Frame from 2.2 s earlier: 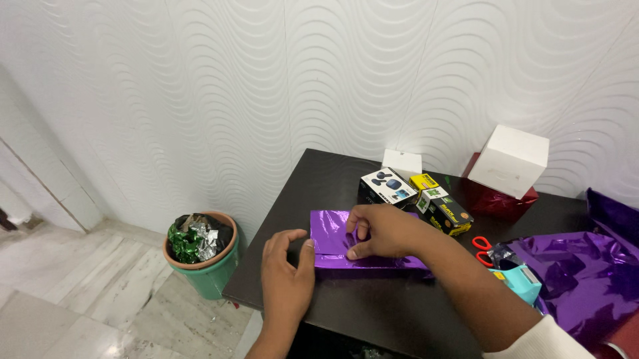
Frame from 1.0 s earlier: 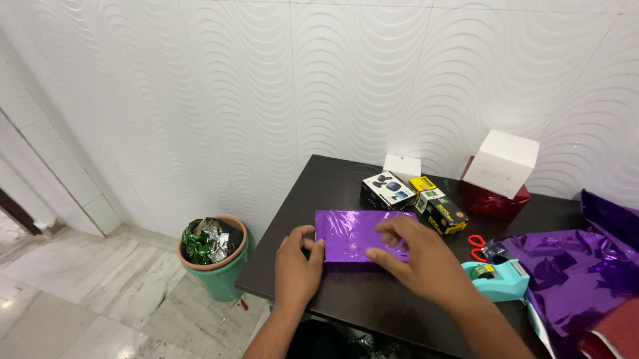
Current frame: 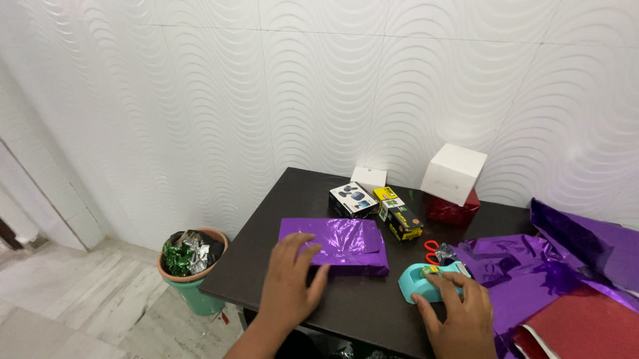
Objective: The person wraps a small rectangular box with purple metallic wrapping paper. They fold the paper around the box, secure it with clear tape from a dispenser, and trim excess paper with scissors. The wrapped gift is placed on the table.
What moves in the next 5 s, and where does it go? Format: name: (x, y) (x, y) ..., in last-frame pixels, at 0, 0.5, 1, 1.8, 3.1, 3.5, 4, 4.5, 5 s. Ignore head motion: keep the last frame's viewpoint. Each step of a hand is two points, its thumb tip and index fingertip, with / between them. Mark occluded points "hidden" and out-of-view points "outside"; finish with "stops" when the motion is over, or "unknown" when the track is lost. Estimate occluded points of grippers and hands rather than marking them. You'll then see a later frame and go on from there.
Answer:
box wrapped in purple metallic paper: (333, 245) (329, 246) (289, 249) (279, 256) (335, 276) (343, 276) (337, 267) (332, 262) (334, 261)
left hand: (325, 266)/(317, 243) (355, 282)/(355, 240) (260, 287)/(295, 253) (257, 295)/(263, 263) (312, 276)/(301, 245) (316, 283)/(307, 247) (315, 268)/(303, 232) (309, 251)/(303, 233) (305, 245)/(306, 232)
right hand: (416, 297)/(431, 271) (418, 301)/(436, 280) (420, 301)/(432, 291) (313, 276)/(297, 239) (359, 253)/(370, 212) (400, 219)/(394, 199) (353, 274)/(379, 221) (350, 247)/(354, 232) (360, 241)/(359, 230)

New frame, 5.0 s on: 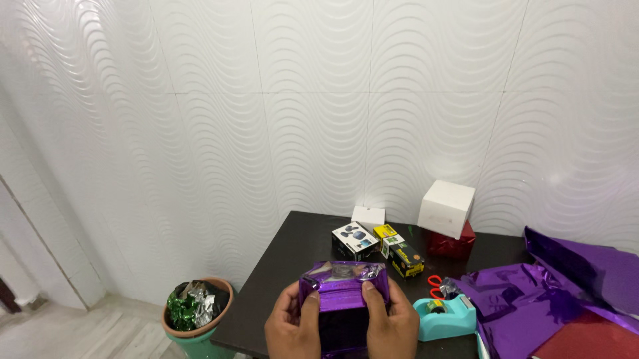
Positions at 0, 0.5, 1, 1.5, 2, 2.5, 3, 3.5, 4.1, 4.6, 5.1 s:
box wrapped in purple metallic paper: (343, 307) (345, 310) (341, 305) (342, 297) (333, 305) (343, 313) (344, 311) (343, 306) (342, 311) (339, 309) (341, 293)
left hand: (315, 292)/(314, 279) (314, 291)/(316, 279) (313, 288)/(306, 268) (341, 337)/(317, 297) (316, 301)/(280, 271) (328, 297)/(318, 275) (317, 281)/(304, 266) (328, 290)/(327, 280) (339, 285)/(322, 269) (310, 235)/(296, 222) (356, 323)/(367, 285)
right hand: (367, 285)/(366, 274) (372, 287)/(372, 273) (368, 293)/(386, 264) (358, 300)/(362, 287) (357, 310)/(369, 271) (359, 295)/(363, 280) (361, 293)/(360, 280) (366, 288)/(382, 281) (369, 285)/(376, 280) (369, 283)/(382, 277) (374, 284)/(382, 280)

